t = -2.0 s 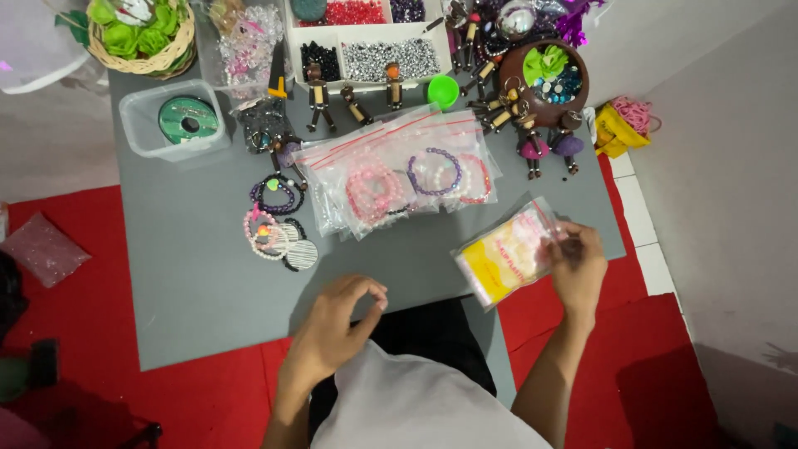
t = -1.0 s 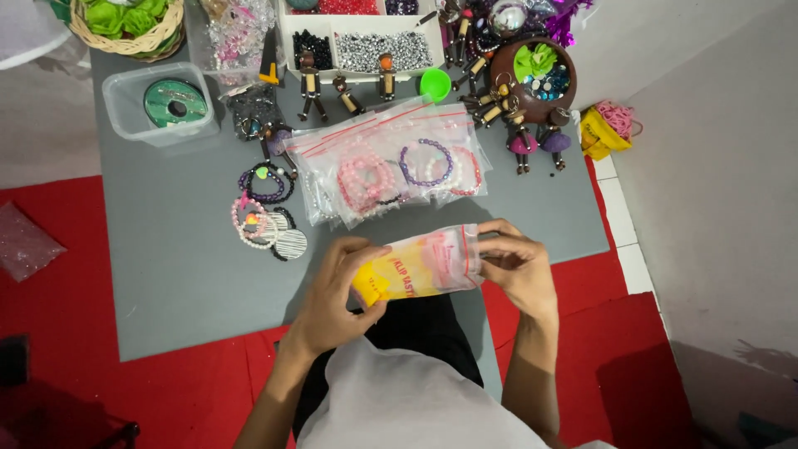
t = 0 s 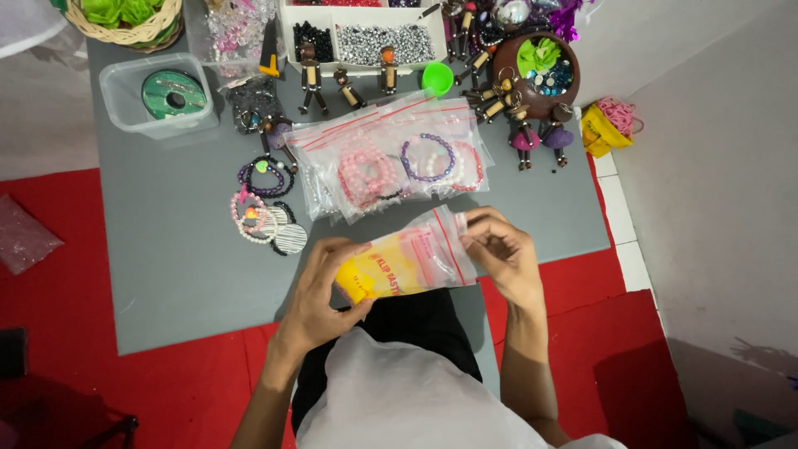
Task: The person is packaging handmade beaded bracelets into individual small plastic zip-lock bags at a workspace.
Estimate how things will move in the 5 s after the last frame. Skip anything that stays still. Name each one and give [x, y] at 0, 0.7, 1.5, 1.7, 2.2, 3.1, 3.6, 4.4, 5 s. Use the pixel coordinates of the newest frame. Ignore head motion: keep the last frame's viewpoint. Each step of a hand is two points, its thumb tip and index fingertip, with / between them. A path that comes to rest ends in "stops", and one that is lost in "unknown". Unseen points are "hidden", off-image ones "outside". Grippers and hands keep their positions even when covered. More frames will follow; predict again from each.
yellow-labelled pack of zip-lock bags: [403, 259] [361, 235] [204, 226] [225, 238] stops
single clear zip-lock bag: [459, 229] [544, 212] [532, 198] [528, 210] [446, 236] [456, 255] [441, 239] [450, 227] [423, 214]
left hand: [371, 295]/[365, 248] [345, 271]/[300, 231] [239, 257]/[151, 252] [256, 261]/[214, 244] [434, 313]/[425, 276] [423, 301]/[420, 281] [415, 293]/[413, 279] [418, 268]/[423, 261] [401, 233]/[402, 251]
right hand: [464, 245]/[461, 244] [575, 219]/[590, 215] [561, 228]/[565, 222] [543, 236]/[548, 230] [426, 287]/[432, 289] [418, 297]/[422, 293] [416, 296]/[422, 288] [424, 267]/[432, 264] [435, 224]/[428, 234]

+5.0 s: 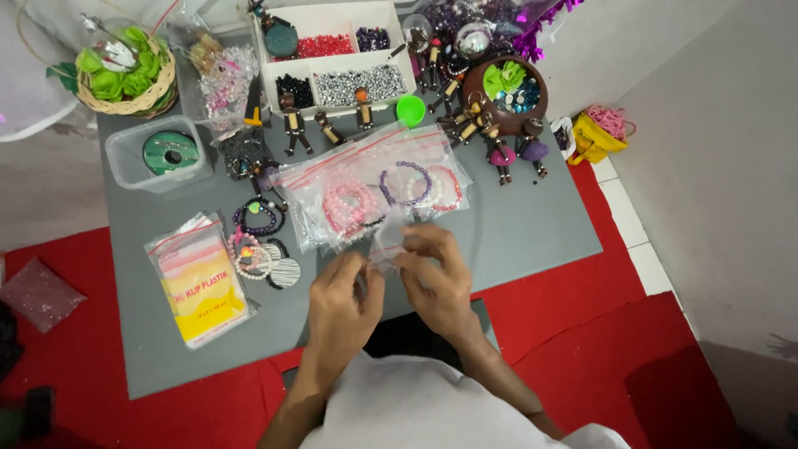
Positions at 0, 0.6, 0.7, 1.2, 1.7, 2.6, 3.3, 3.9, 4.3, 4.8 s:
single clear zip-lock bag: [389, 241] [404, 243] [403, 247] [389, 230] [390, 258] [181, 248] [176, 257] [274, 264] [334, 250] [338, 248]
white bead bracelet with orange charm: [252, 262] [252, 262] [252, 262] [252, 262] [252, 262] [252, 262] [241, 265] [361, 207] [390, 222] [369, 228]
pink bead bracelet with magenta charm: [242, 248] [242, 248] [242, 248] [242, 248] [242, 248] [242, 248] [232, 240] [240, 231] stops
left hand: [370, 260]/[373, 277] [362, 243]/[361, 221] [364, 250]/[364, 240] [371, 263]/[321, 208] [398, 278]/[387, 227] [215, 263]/[156, 232] [203, 270]/[152, 236] [309, 272]/[260, 242] [363, 252]/[324, 221] [362, 250]/[330, 221]
right hand: [401, 248]/[394, 258] [416, 263]/[425, 241] [422, 258]/[423, 248] [411, 246]/[421, 210] [400, 265]/[388, 251] [278, 289]/[249, 256] [258, 265]/[243, 252] [362, 202]/[358, 195] [403, 215]/[400, 207] [371, 220]/[367, 210]

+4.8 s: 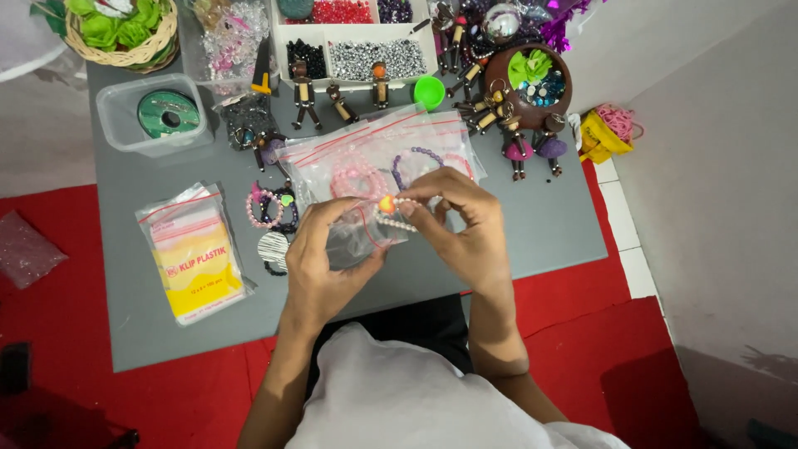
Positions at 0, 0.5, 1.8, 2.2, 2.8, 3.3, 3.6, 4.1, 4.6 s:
single clear zip-lock bag: [362, 232] [361, 236] [387, 243] [358, 230] [391, 212] [395, 218] [401, 227] [409, 235] [419, 213]
white bead bracelet with orange charm: [398, 213] [388, 218] [362, 256] [368, 247] [388, 238] [391, 245] [394, 253] [401, 262] [403, 244]
left hand: [386, 235]/[356, 202] [383, 236]/[356, 200] [372, 229]/[366, 228] [321, 203]/[324, 206] [387, 258]/[384, 235] [392, 264]/[391, 249] [395, 271]/[393, 255] [399, 280]/[397, 259] [414, 273]/[388, 236]
right hand: [400, 205]/[398, 194] [413, 213]/[408, 182] [413, 205]/[411, 191] [381, 261]/[374, 244] [383, 250]/[386, 231] [393, 234]/[392, 222] [400, 228]/[402, 213] [441, 204]/[435, 199] [468, 195]/[454, 200]

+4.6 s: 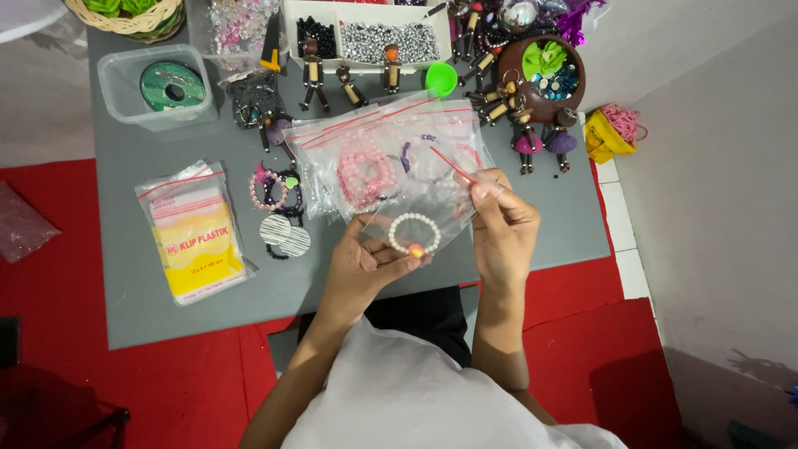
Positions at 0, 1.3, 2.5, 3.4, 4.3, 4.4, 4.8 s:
single clear zip-lock bag: [428, 202] [428, 200] [431, 215] [397, 228] [375, 227] [341, 226] [254, 202]
white bead bracelet with orange charm: [414, 234] [410, 230] [396, 232] [371, 241] [397, 235] [411, 217] [447, 215]
left hand: [420, 264]/[393, 224] [418, 254]/[402, 223] [396, 249]/[391, 230] [391, 244]/[369, 235] [332, 224]/[343, 224] [305, 221]/[316, 218] [254, 195]/[234, 183]
right hand: [480, 185]/[465, 190] [411, 237]/[413, 212] [480, 206]/[485, 199] [429, 231]/[419, 228] [420, 231]/[418, 221] [433, 222]/[433, 211] [458, 213]/[459, 202]

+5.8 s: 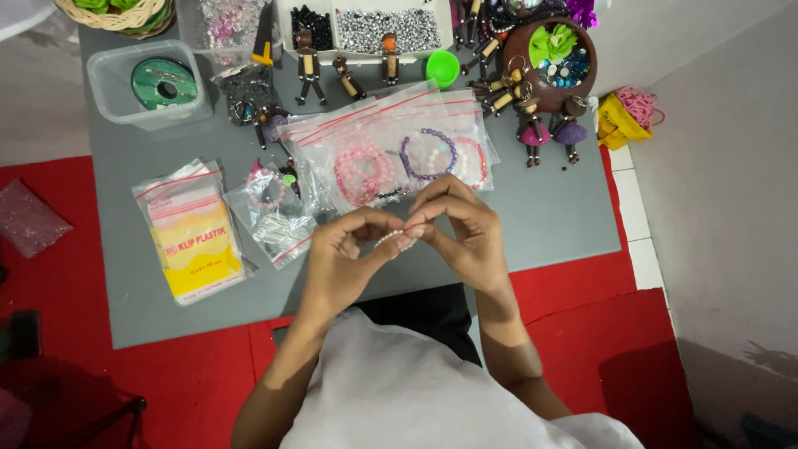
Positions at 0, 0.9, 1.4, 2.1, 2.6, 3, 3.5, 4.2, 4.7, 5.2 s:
white bead bracelet with orange charm: [395, 237] [343, 228] [346, 228] [352, 234] [358, 238] [366, 237] [362, 237] [363, 244] [368, 249] [375, 252]
black and yellow utility knife: [263, 36] [263, 36] [276, 60] [387, 185] [386, 231] [428, 238] [430, 247] [436, 255] [429, 252] [434, 257]
left hand: [407, 241]/[402, 227] [338, 237]/[330, 220] [337, 235]/[329, 218] [341, 232]/[333, 226] [353, 231]/[345, 225] [360, 236]/[356, 226] [378, 242]/[369, 229] [382, 241]/[385, 237] stops
right hand: [407, 224]/[408, 224] [269, 46]/[251, 41] [299, 81]/[294, 75] [413, 194]/[414, 169] [418, 252]/[398, 229] [440, 234]/[434, 233] [427, 258]/[429, 227] [416, 256]/[404, 234] [405, 251]/[389, 227] [407, 248]/[389, 234]

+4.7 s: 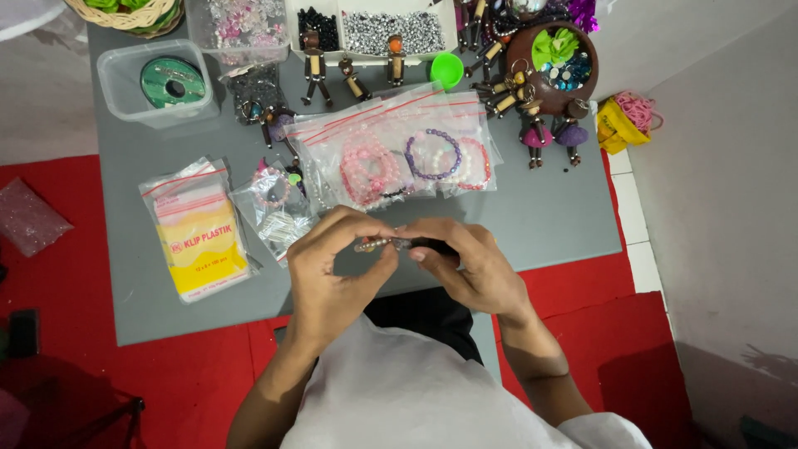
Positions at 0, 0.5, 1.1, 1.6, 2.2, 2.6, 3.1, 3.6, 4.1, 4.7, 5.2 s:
white bead bracelet with orange charm: [375, 244] [382, 248] [394, 238] [394, 231] [397, 236] [400, 238] [405, 237] [418, 243] [425, 249] [434, 256] [431, 259]
black and yellow utility knife: [436, 247] [441, 252] [461, 238] [464, 238] [468, 235] [467, 246] [465, 256] [479, 256] [482, 258] [487, 258] [493, 266]
left hand: [388, 238]/[396, 238] [394, 240]/[396, 236] [404, 238]/[406, 232] [398, 235]/[392, 220] [391, 236]/[385, 224] [388, 242]/[384, 227] [384, 229]/[383, 219] [375, 227]/[378, 225] [392, 246]/[381, 229] [417, 276]/[395, 244] [400, 248]/[401, 238]
right hand: [411, 247]/[396, 223] [414, 244]/[396, 229] [424, 230]/[420, 211] [436, 239]/[438, 221] [444, 235]/[440, 223] [438, 240]/[445, 236] [426, 250]/[420, 240] [457, 244]/[445, 245] [459, 247]/[449, 243] [461, 248]/[453, 244] [464, 260]/[457, 259]

